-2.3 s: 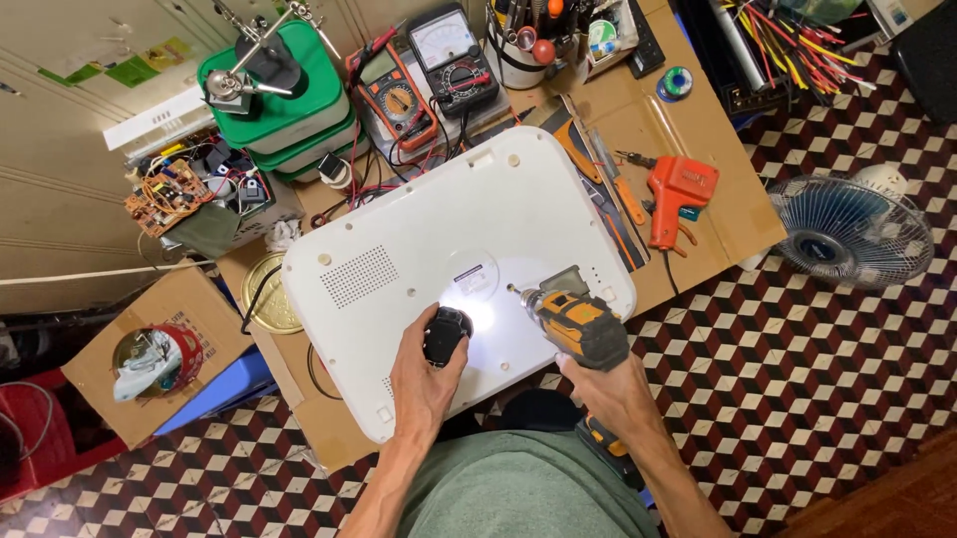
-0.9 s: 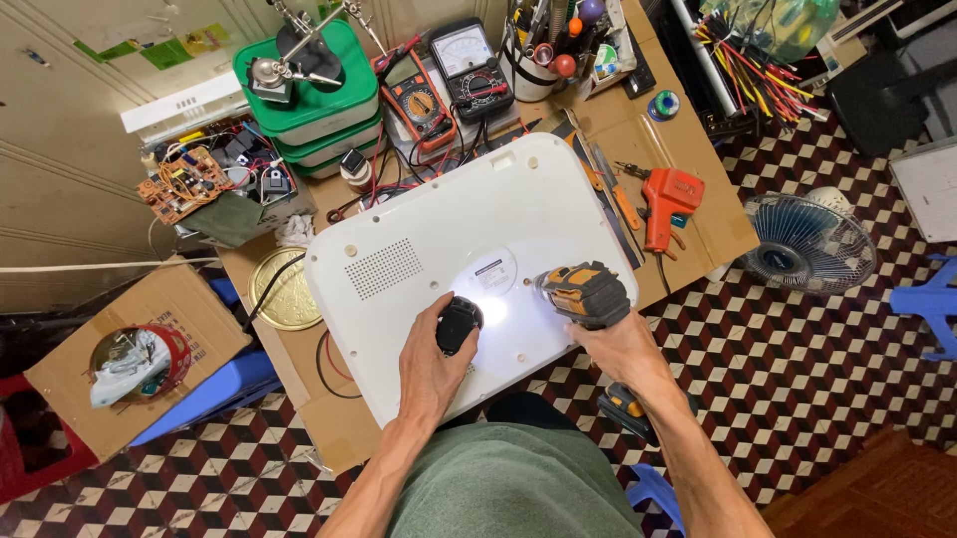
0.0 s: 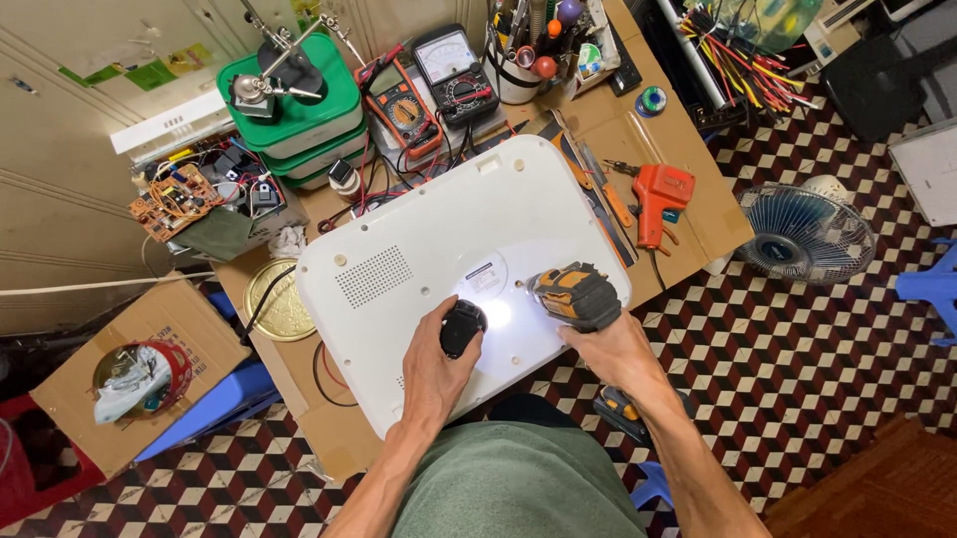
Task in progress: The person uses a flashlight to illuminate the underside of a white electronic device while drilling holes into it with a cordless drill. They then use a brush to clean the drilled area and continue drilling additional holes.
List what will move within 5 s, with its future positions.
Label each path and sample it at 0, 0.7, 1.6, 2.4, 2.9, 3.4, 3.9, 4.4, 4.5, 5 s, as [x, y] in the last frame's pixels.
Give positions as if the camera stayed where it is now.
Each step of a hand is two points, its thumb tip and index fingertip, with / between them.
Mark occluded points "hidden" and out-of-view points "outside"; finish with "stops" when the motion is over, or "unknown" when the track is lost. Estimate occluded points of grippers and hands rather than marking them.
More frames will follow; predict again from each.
black flashlight: [461, 327] [463, 327] [342, 392] [344, 501] [344, 498] [323, 486] [322, 492] [321, 491] [322, 493] [342, 477]
orange and black cordless drill: [577, 296] [580, 300] [573, 438] [449, 523] [442, 511] [417, 497] [442, 477] [433, 476] [428, 492] [429, 494]
left hand: [480, 338]/[453, 300] [483, 338]/[456, 299] [364, 398]/[334, 362] [353, 516]/[345, 470] [357, 512]/[346, 465] [341, 498]/[320, 454] [338, 504]/[319, 457] [337, 504]/[318, 457] [337, 503]/[319, 456] [356, 492]/[340, 442]
right hand: [562, 333]/[574, 314] [564, 336]/[575, 318] [539, 470]/[543, 442] outside outside outside/[433, 479] [427, 521]/[440, 499] [429, 522]/[441, 509] [428, 528]/[439, 486] [425, 534]/[440, 475]

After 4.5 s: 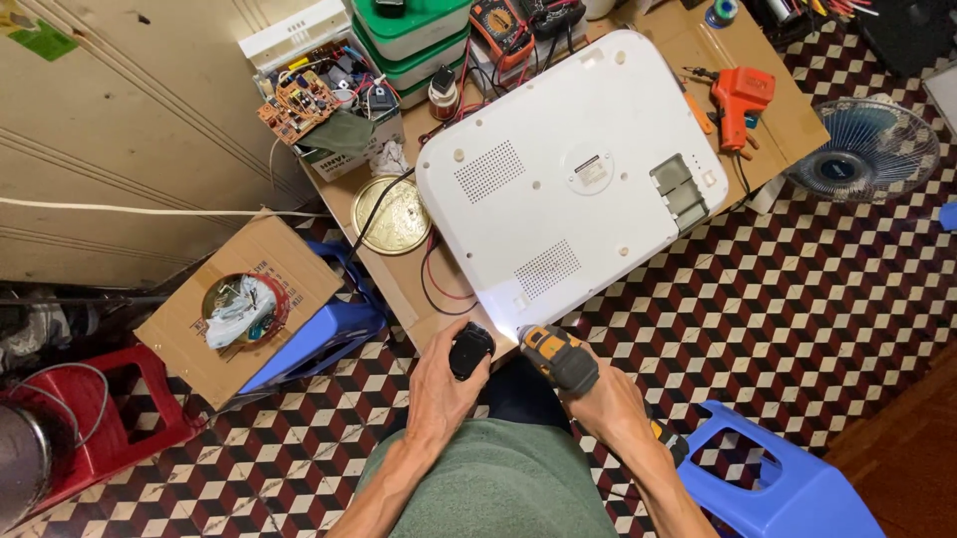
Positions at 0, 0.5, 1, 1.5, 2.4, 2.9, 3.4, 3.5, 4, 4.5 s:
black flashlight: [470, 350] [485, 336] [478, 331] [468, 335] [475, 336] [490, 340] stops
left hand: [485, 357]/[462, 317] [501, 347]/[478, 306] [496, 341]/[473, 303] [486, 345]/[460, 307] [493, 345]/[468, 306] [505, 355]/[487, 308] stops
right hand: [566, 388]/[568, 355] [558, 402]/[562, 351] [559, 395]/[567, 385] [568, 395]/[578, 393] [560, 390]/[569, 384] [551, 386]/[562, 382] [554, 390]/[566, 391] [554, 396]/[564, 390] [537, 388]/[557, 349] [544, 407]/[554, 393]

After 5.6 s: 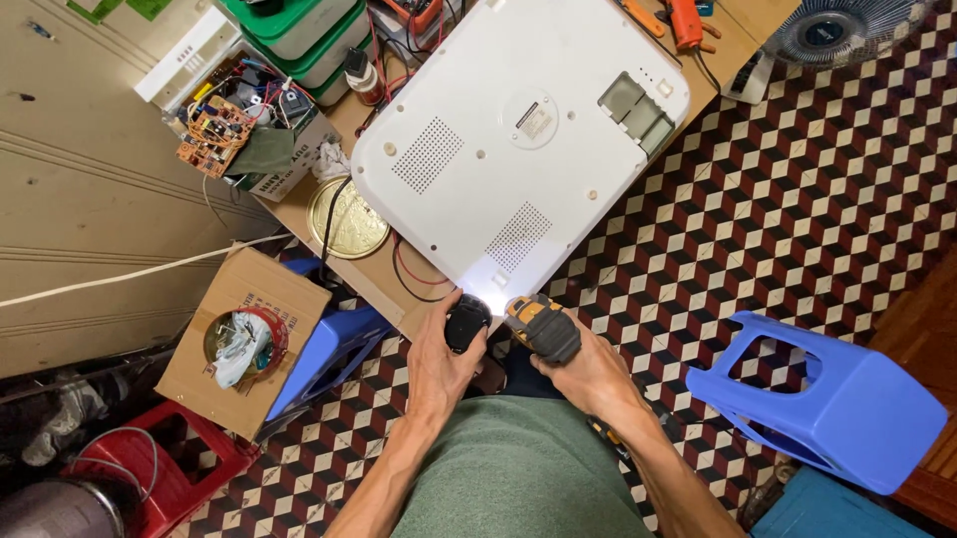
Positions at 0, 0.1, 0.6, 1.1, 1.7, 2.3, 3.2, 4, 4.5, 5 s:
black flashlight: [465, 321] [466, 324] [473, 322] [481, 326] [474, 328] [383, 295] [378, 300] [390, 306] [389, 312] [387, 302]
orange and black cordless drill: [543, 327] [545, 327] [564, 331] [594, 342] [567, 340] [526, 268] [458, 258] [489, 227] [477, 211] [467, 230]
left hand: [485, 332]/[460, 292] [485, 333]/[459, 292] [488, 332]/[464, 291] [497, 335]/[474, 295] [491, 339]/[467, 297] [405, 294]/[362, 274] [398, 295]/[358, 280] [408, 305]/[367, 289] [406, 310]/[366, 298] [406, 296]/[361, 292]
right hand: [533, 365]/[548, 315] [534, 365]/[550, 316] [545, 369]/[557, 344] [565, 376]/[567, 366] [552, 376]/[563, 371] [510, 314]/[516, 307] [469, 287]/[460, 237] [506, 258]/[501, 225] [495, 248]/[492, 226] [485, 262]/[493, 247]

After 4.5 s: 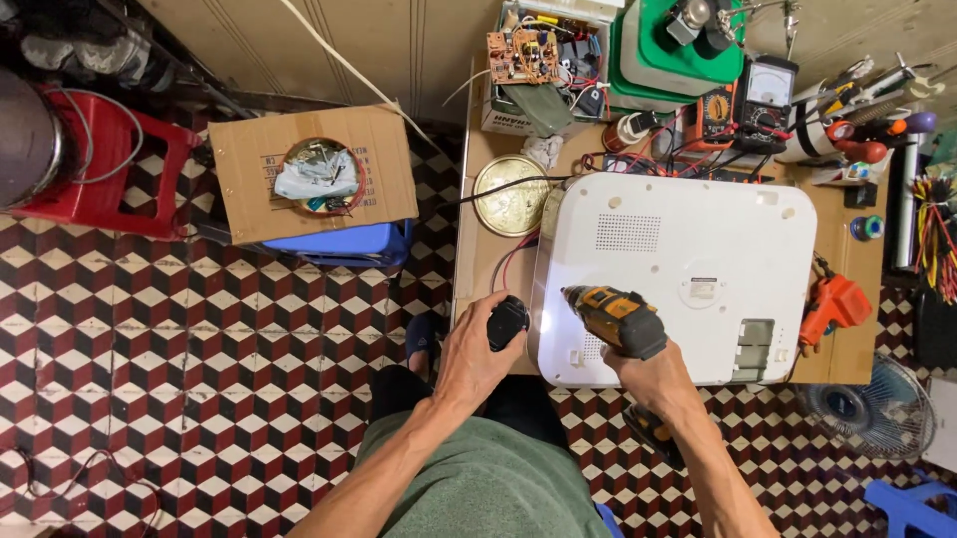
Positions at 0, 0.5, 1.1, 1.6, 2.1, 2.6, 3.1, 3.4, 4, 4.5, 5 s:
black flashlight: [507, 321] [514, 315] [543, 289] [553, 271] [557, 267] [553, 267] [548, 265] [548, 260] [557, 227] [556, 212] [542, 209]
orange and black cordless drill: [621, 321] [602, 326] [599, 349] [593, 359] [590, 358] [580, 358] [576, 363] [594, 383] [656, 288] [644, 236] [633, 239]
left hand: [521, 336]/[502, 293] [532, 328]/[504, 285] [558, 304]/[539, 258] [568, 287]/[553, 240] [570, 281]/[559, 236] [567, 282]/[555, 238] [563, 279]/[551, 235] [563, 277]/[551, 233] [573, 240]/[557, 195] [573, 225]/[553, 181] [561, 219]/[534, 181]
right hand: [605, 358]/[613, 338] [592, 361]/[601, 354] [587, 374]/[607, 331] [585, 385]/[606, 340] [586, 381]/[601, 338] [576, 390]/[600, 334] [566, 389]/[598, 337] [582, 413]/[610, 354] [621, 307]/[622, 320] [625, 268]/[631, 277] [627, 272]/[637, 263]

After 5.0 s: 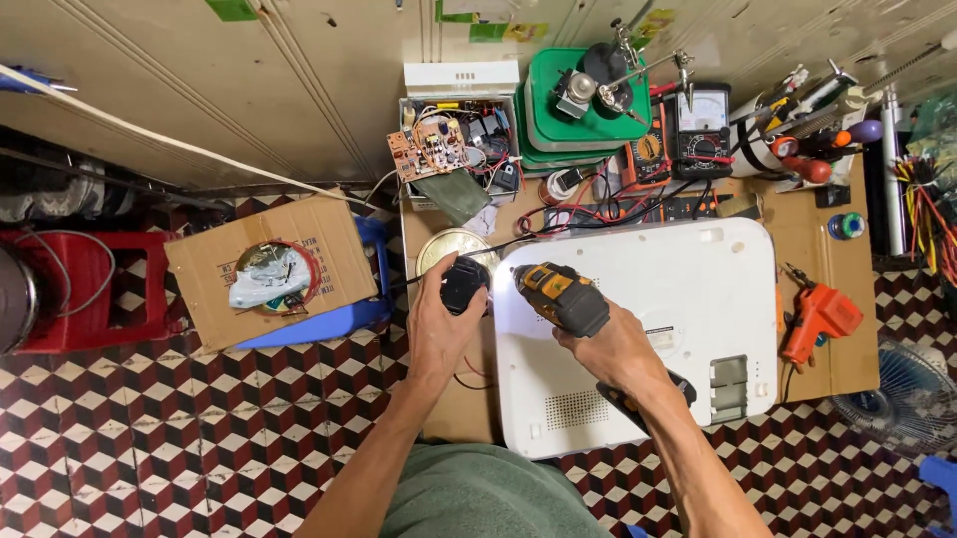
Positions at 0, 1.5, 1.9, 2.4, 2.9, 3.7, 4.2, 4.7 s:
black flashlight: [464, 284] [450, 305] [451, 306] [442, 285] [457, 279] [476, 277] [492, 263] [564, 284]
orange and black cordless drill: [564, 297] [556, 270] [566, 277] [573, 283] [579, 282] [573, 295] [682, 348] [715, 307]
left hand: [484, 292]/[452, 256] [468, 315]/[437, 278] [467, 315]/[439, 277] [462, 290]/[426, 256] [477, 287]/[442, 251] [495, 287]/[468, 242] [513, 272]/[483, 230] [583, 291]/[554, 253]
right hand: [559, 335]/[573, 320] [552, 314]/[572, 304] [545, 319]/[558, 309] [546, 323]/[557, 321] [552, 322]/[566, 321] [548, 331]/[561, 319] [624, 371]/[633, 350] [684, 339]/[679, 325]

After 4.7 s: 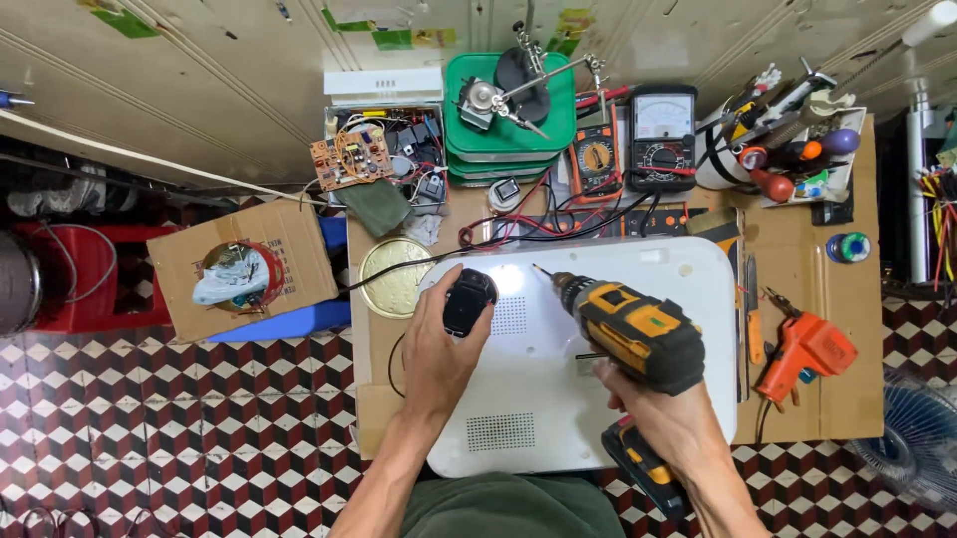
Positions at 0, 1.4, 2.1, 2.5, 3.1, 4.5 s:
black flashlight: [468, 302] [445, 295] [447, 296] [452, 300] [452, 300] [473, 292]
orange and black cordless drill: [637, 332] [558, 284] [551, 281] [546, 284] [542, 281] [665, 319]
left hand: [490, 309]/[458, 268] [462, 304]/[428, 266] [466, 305]/[432, 266] [470, 309]/[441, 269] [472, 311]/[440, 270] [492, 303]/[462, 261]
right hand: [599, 366]/[599, 349] [560, 330]/[573, 304] [542, 324]/[564, 304] [538, 329]/[557, 306] [535, 327]/[557, 292] [617, 359]/[619, 344]

